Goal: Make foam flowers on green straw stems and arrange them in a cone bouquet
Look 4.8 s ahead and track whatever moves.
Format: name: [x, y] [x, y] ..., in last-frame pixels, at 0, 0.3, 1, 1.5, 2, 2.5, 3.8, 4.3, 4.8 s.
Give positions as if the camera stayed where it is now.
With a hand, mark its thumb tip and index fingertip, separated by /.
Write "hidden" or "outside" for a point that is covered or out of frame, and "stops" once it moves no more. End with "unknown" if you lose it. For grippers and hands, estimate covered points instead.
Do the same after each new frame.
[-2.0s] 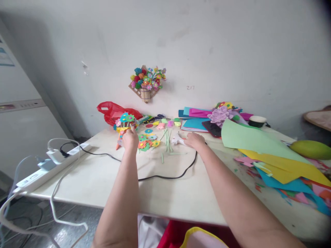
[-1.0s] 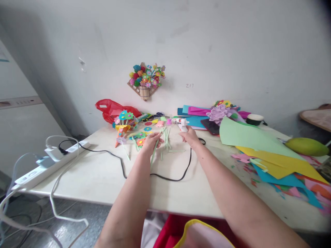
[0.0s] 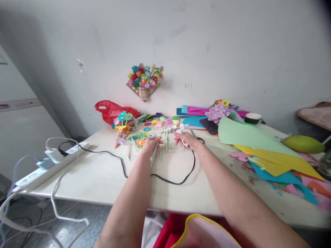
white hot glue gun: [179, 130] [179, 131] [180, 131] [180, 131] [180, 132] [178, 138] stops
light green straw: [154, 152] [154, 152] [154, 152] [154, 153] [148, 152] [141, 148] [138, 148] [140, 148] [144, 148]
green foam flower: [144, 143] [144, 143] [144, 143] [144, 143] [144, 143] [144, 143] [144, 143] [144, 142] [151, 131]
left hand: [161, 137]/[161, 139] [160, 137]/[160, 139] [162, 137]/[160, 139] [161, 137]/[161, 139] [151, 132]/[151, 132] [142, 130]/[142, 129] [134, 130]/[135, 130] [136, 131]/[137, 130] unknown
right hand: [173, 132]/[176, 139] [173, 133]/[177, 138] [173, 133]/[179, 140] [174, 133]/[180, 140] [175, 135]/[179, 136] [180, 140]/[182, 138] [148, 143]/[149, 141] [147, 139]/[149, 138] [156, 131]/[154, 126]

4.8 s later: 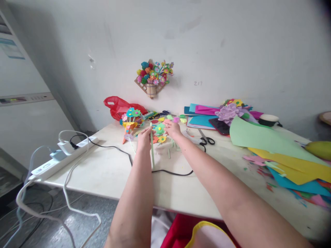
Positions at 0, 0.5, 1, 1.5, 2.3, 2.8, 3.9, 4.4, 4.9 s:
light green straw: [153, 146] [157, 146] [163, 148] [165, 151] stops
green foam flower: [160, 129] [170, 123] [173, 122] [172, 121] [169, 125] [169, 127] stops
right hand: [164, 129]/[162, 124] [175, 130]/[171, 123] [176, 124]/[176, 124] [175, 124]/[175, 122] [173, 127]/[170, 124] [173, 128]/[170, 126] [173, 130]/[168, 126] stops

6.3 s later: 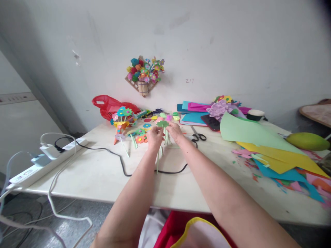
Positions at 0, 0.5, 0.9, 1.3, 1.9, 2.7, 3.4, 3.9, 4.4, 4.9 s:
light green straw: [158, 149] [158, 149] [157, 149] [155, 146] [149, 142] [154, 128] [155, 127] [151, 127] stops
green foam flower: [163, 124] [163, 124] [162, 124] [157, 122] [138, 120] [141, 115] [141, 117] [137, 116] [135, 118] [131, 121]
black-handled scissors: [197, 136] [197, 136] [197, 136] [197, 136] [197, 136] [197, 136] [195, 132] [191, 129] [186, 126] [179, 124]
left hand: [163, 128]/[163, 130] [163, 130]/[163, 131] [164, 127]/[161, 130] [159, 125]/[158, 128] [140, 121]/[141, 126] [154, 125]/[152, 128] [157, 125]/[155, 128] [154, 124]/[151, 128] [152, 124]/[150, 129] [149, 124]/[147, 129]
right hand: [167, 128]/[165, 128] [166, 129]/[166, 129] [166, 129]/[160, 124] [168, 123]/[167, 122] [145, 146]/[152, 148] [158, 131]/[162, 137] [195, 136]/[199, 132] unknown

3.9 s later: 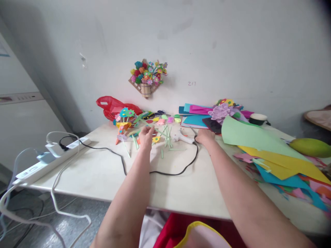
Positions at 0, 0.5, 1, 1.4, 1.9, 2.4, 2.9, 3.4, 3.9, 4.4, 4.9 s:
light green straw: [153, 128] [152, 129] [152, 130] [144, 129] [147, 129] [152, 130] [152, 131] [151, 131] [143, 129] [135, 129] [133, 137]
green foam flower: [139, 118] [137, 119] [133, 123] [125, 129] [128, 127] [136, 126] [137, 128] [138, 128] [133, 126] [134, 122] [130, 130]
black-handled scissors: [191, 131] [187, 128] [180, 126] [178, 134] [174, 138] [170, 138] [170, 138] [170, 138] [173, 138] [185, 129] [197, 133]
left hand: [155, 126]/[152, 130] [154, 126]/[151, 130] [150, 125]/[148, 130] [143, 125]/[142, 130] [147, 126]/[145, 129] [153, 127]/[152, 130] [154, 129]/[152, 130] [153, 131]/[152, 130] [149, 129]/[148, 131] [138, 137]/[138, 135] [135, 140]/[133, 137]

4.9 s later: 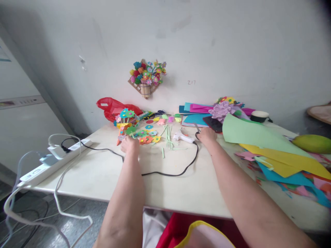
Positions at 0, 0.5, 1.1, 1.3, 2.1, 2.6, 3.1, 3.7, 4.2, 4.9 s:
light green straw: hidden hidden hidden hidden [154, 134] [157, 127] [160, 131] [158, 130] [169, 147] [162, 158]
light green straw: [169, 136] [169, 136] [169, 136] [168, 135] [165, 132] [164, 131] [166, 125] [167, 142] hidden hidden
left hand: [136, 140]/[133, 138] [142, 133]/[142, 134] [152, 139]/[154, 137] [153, 140]/[154, 137] [154, 133]/[155, 135] [159, 129]/[157, 134] [162, 133]/[159, 135] [160, 133]/[159, 134] [172, 143]/[170, 146] [170, 136]/[170, 138]
right hand: [199, 135]/[200, 133] [199, 137]/[202, 133] [173, 139]/[171, 140] [171, 144]/[164, 139] [166, 138]/[162, 137] [162, 145]/[156, 146] [169, 128]/[168, 131] [169, 135]/[169, 137] [175, 122]/[176, 129] [169, 128]/[170, 132]

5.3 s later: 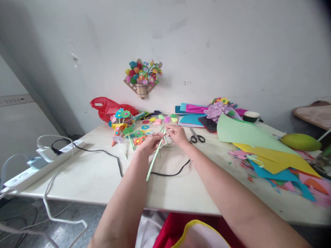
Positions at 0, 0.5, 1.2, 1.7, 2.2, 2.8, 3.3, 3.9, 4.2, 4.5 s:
white hot glue gun: hidden hidden hidden [176, 137] [178, 129] [181, 124] stops
light green straw: [155, 158] [155, 159] [160, 156] [159, 151] stops
right hand: [168, 131]/[163, 127] [167, 132]/[163, 132] [166, 131]/[164, 131] [179, 137]/[181, 134] [183, 133]/[184, 131] [177, 125]/[177, 132] [177, 125]/[179, 133] stops

